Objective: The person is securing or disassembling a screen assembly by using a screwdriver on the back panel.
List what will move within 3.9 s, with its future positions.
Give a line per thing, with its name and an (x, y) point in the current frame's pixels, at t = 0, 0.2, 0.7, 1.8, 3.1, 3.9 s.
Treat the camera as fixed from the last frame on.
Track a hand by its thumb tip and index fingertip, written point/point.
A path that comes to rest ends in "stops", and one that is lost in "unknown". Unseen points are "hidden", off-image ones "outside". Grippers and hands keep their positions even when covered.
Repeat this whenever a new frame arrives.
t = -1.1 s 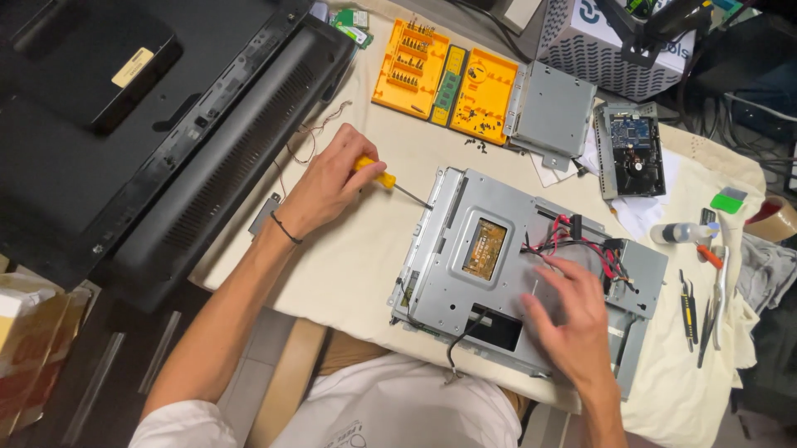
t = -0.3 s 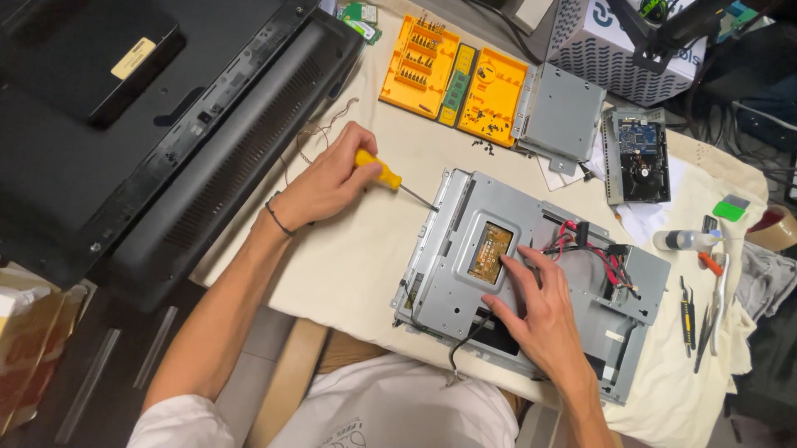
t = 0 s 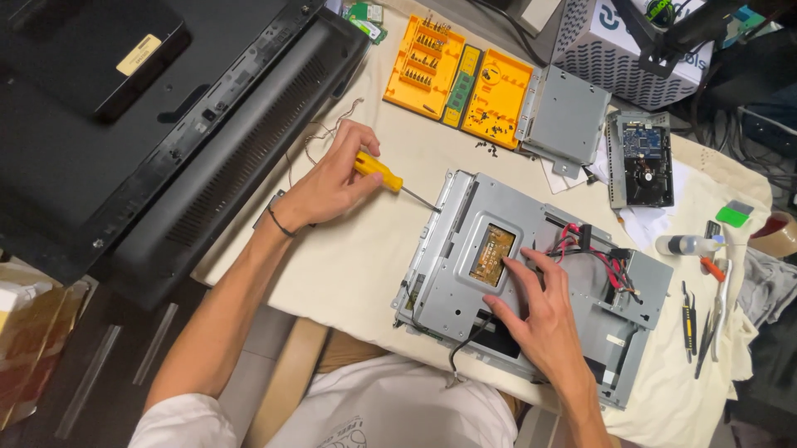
left hand: (379, 175)/(375, 159) (385, 169)/(373, 162) (390, 172)/(388, 157) (391, 167)/(361, 159) (397, 184)/(379, 163) (400, 178)/(375, 168)
right hand: (491, 299)/(506, 262) (490, 295)/(520, 256) (456, 293)/(496, 234) (457, 289)/(483, 234) (459, 188)/(479, 176) (511, 174)/(518, 191)

